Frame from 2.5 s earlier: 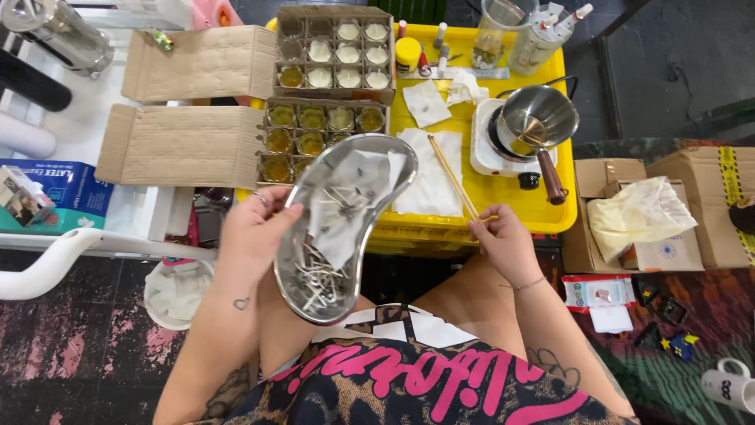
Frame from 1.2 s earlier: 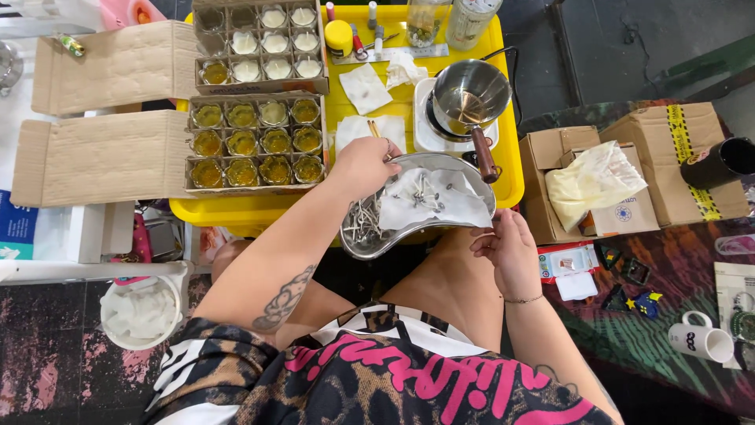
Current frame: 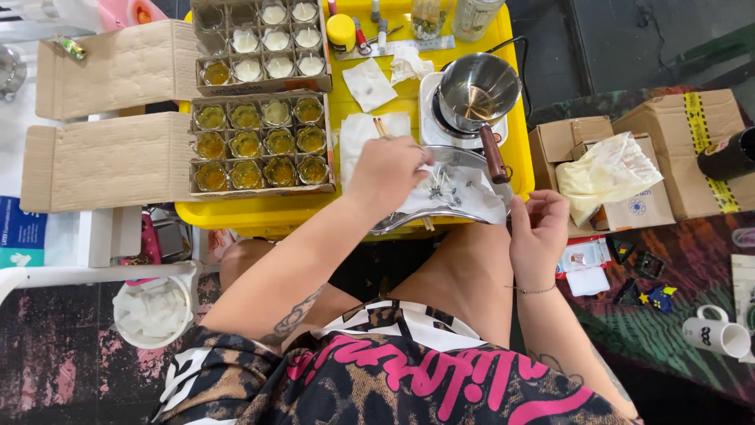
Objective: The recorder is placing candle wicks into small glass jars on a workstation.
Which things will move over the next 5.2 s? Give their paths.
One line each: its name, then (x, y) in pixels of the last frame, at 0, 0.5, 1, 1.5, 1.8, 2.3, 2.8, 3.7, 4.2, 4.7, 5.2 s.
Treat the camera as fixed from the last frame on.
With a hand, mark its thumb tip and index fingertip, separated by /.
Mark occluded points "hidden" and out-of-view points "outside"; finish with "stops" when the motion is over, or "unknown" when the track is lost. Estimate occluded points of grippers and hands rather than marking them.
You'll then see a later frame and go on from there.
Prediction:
white candle wick with metal tab: hidden hidden hidden (445, 219) (381, 204) (351, 203) (349, 214) (345, 214) (348, 220) (353, 227) (321, 178)
left hand: (426, 172)/(429, 163) (447, 196)/(451, 182) (438, 196)/(437, 186) (420, 195)/(431, 174) (360, 202)/(372, 184) (337, 212)/(342, 201) (331, 214)/(335, 202) (331, 221)/(330, 211) (333, 229)/(331, 217) (345, 243)/(342, 213) (316, 206)/(321, 184)
right hand: (515, 199)/(531, 196) (484, 193)/(484, 187) (488, 184)/(498, 180) (457, 228)/(458, 223) (392, 213)/(394, 209) (359, 205)/(362, 202) (351, 225)/(351, 193) (352, 211)/(354, 209) (359, 223)/(362, 217) (363, 234)/(360, 230) (363, 254)/(366, 221)

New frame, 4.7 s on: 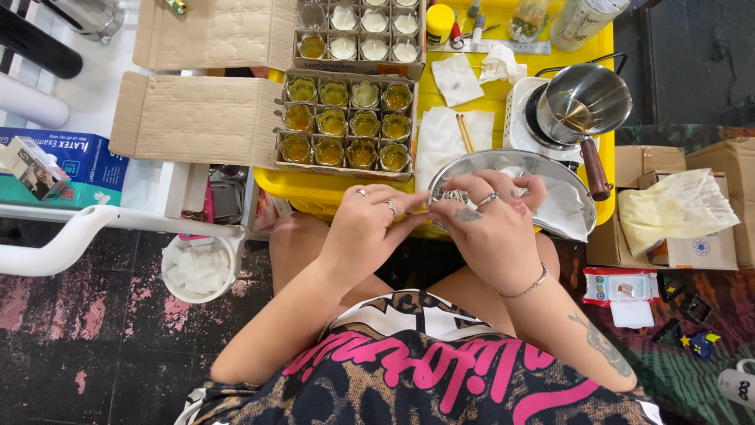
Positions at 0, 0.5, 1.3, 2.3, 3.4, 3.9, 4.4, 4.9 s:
white candle wick with metal tab: (428, 208) (400, 154) (365, 86) (364, 97) (365, 97) (383, 88) stops
left hand: (423, 221)/(426, 192) (398, 181)/(408, 160) (354, 85)/(356, 82) (357, 95)/(357, 92) (358, 91)/(358, 89) (363, 78)/(364, 70) (528, 184)/(530, 176) (525, 187)/(522, 189)
right hand: (439, 216)/(438, 212) (441, 235)/(452, 203) (464, 263)/(472, 238) (469, 261)/(477, 240) (475, 264)/(480, 243) (497, 252)/(501, 235) (546, 250)/(553, 241) (551, 244)/(551, 230)

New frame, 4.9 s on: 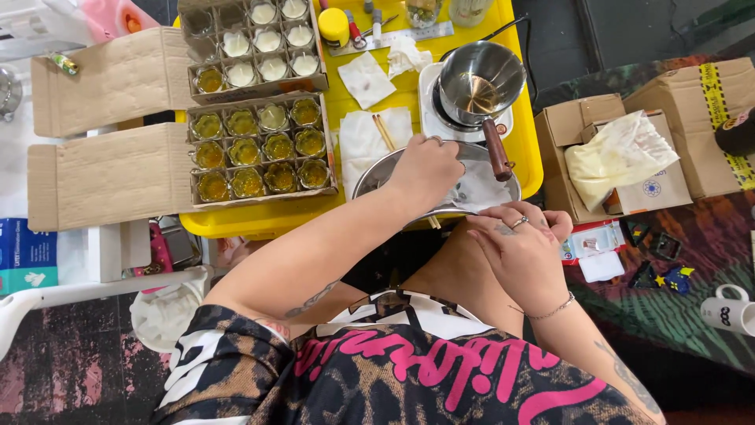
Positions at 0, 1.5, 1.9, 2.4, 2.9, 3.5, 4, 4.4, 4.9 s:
white candle wick with metal tab: hidden (431, 179) (432, 199) (431, 194) (438, 194) (427, 199) (424, 202) (413, 211) (197, 153)
left hand: (449, 178)/(448, 180) (439, 185)/(440, 178) (432, 197)/(432, 191) (425, 201)/(420, 187) (423, 199)/(422, 195) (413, 205)/(412, 195) (408, 207)/(410, 197) (394, 218)/(391, 207) (182, 159)/(175, 158)
right hand: (474, 233)/(472, 220) (449, 198)/(448, 181) (434, 205)/(435, 201) (434, 206)/(442, 203) (440, 208)/(448, 191) (434, 202)/(433, 195) (434, 205)/(433, 198) (429, 215)/(425, 204) (433, 226)/(425, 198)

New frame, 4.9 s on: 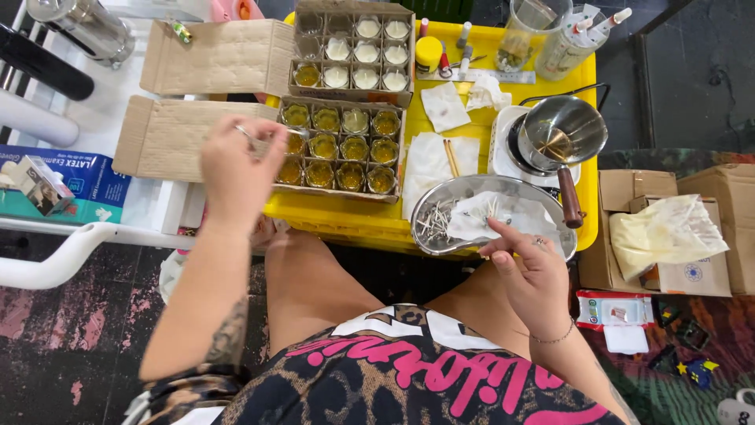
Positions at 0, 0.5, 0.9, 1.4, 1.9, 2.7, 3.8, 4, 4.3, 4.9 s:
white candle wick with metal tab: (296, 132) (286, 111) (294, 118) hidden hidden hidden hidden hidden hidden hidden
left hand: (283, 134)/(277, 132) (283, 104)/(280, 103) (289, 113)/(288, 110) (285, 114)/(286, 115) (287, 117)/(288, 116) (314, 108)/(310, 102) (492, 215)/(493, 215) (491, 218)/(493, 217) (498, 223)/(500, 219) (503, 223)/(503, 216)
right hand: (493, 251)/(490, 223) (491, 255)/(487, 232) (489, 256)/(486, 234) (492, 259)/(488, 237) (493, 261)/(489, 238) (509, 254)/(505, 247) (515, 278)/(524, 261) (516, 278)/(524, 264) (518, 277)/(526, 262) (530, 238)/(527, 227)

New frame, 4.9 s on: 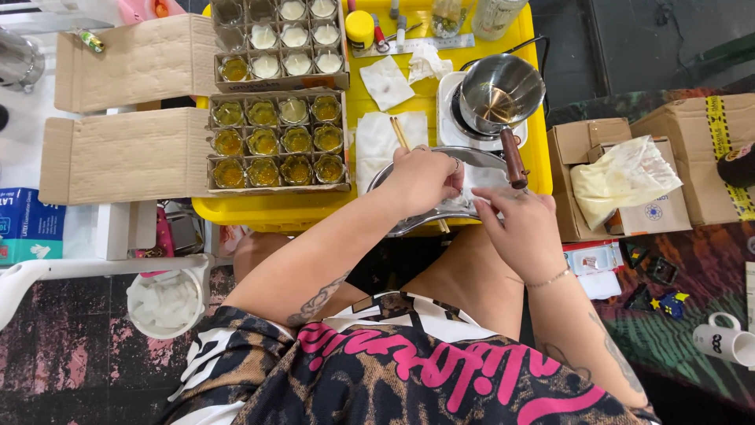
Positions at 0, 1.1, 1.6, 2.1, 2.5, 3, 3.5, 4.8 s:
white candle wick with metal tab: hidden (450, 188) (437, 174) (457, 176) (458, 179) (464, 186) hidden hidden
left hand: (454, 196)/(454, 188) (445, 180)/(440, 177) (437, 167)/(434, 165) (453, 173)/(448, 171) (459, 183)/(450, 179) (455, 201)/(438, 183) (444, 197)/(434, 194) (437, 202)/(432, 199)
right hand: (478, 206)/(475, 196) (468, 209)/(482, 218) (464, 209)/(475, 209) (466, 201)/(469, 187) (455, 194)/(459, 187) (470, 192)/(473, 188) (485, 184)/(533, 173) (561, 166)/(585, 164)

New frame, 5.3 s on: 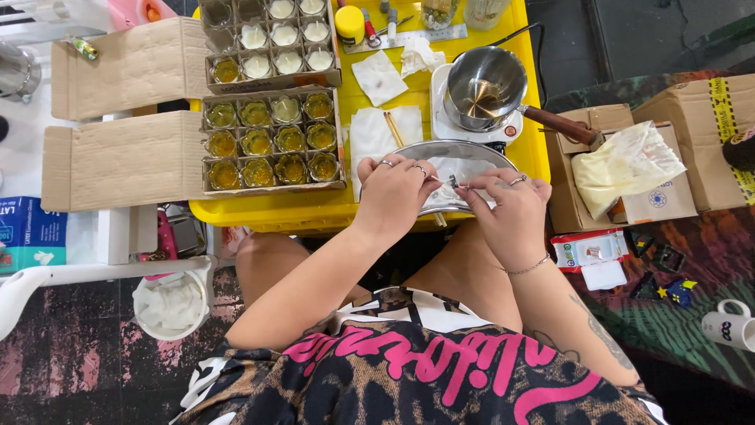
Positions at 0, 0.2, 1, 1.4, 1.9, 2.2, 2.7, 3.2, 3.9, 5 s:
white candle wick with metal tab: (434, 179) (434, 182) hidden hidden (430, 178) (426, 181) (441, 189) (439, 194) (430, 196) hidden
left hand: (437, 183)/(430, 183) (437, 185)/(430, 184) (437, 192)/(435, 182) (454, 181)/(448, 180) (428, 180)/(424, 178) (424, 186)/(421, 182) (432, 191)/(431, 186) (425, 196)/(423, 193) (415, 202)/(413, 199) (239, 119)/(236, 124)
right hand: (458, 195)/(467, 184) (457, 198)/(469, 183) (490, 183)/(489, 178) (476, 183)/(478, 180) (473, 188)/(478, 184) (471, 194)/(477, 185) (448, 206)/(446, 190) (449, 204)/(451, 193) (446, 206)/(445, 194) (462, 211)/(463, 190)

